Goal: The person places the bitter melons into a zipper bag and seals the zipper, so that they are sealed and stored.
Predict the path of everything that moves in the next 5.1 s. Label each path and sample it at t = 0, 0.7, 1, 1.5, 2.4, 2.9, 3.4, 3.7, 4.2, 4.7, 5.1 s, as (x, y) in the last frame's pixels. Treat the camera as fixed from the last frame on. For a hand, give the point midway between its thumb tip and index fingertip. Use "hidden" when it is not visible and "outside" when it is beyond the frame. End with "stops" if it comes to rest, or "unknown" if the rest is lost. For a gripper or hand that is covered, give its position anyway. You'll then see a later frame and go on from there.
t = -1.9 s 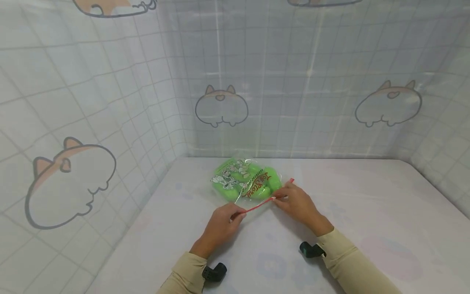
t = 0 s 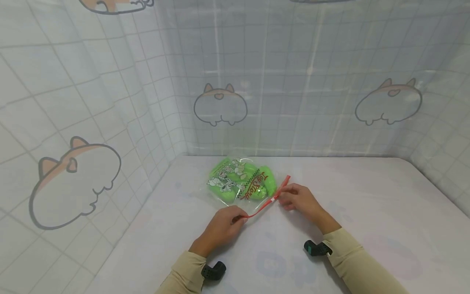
left hand: (238, 221) (237, 218) (236, 217) (236, 216) (235, 216) (235, 216) (235, 216) (236, 215) (242, 212) stops
right hand: (272, 195) (265, 202) (264, 202) (262, 203) (264, 198) (269, 194) (270, 192) (271, 193) (270, 193) (270, 192) (273, 189)

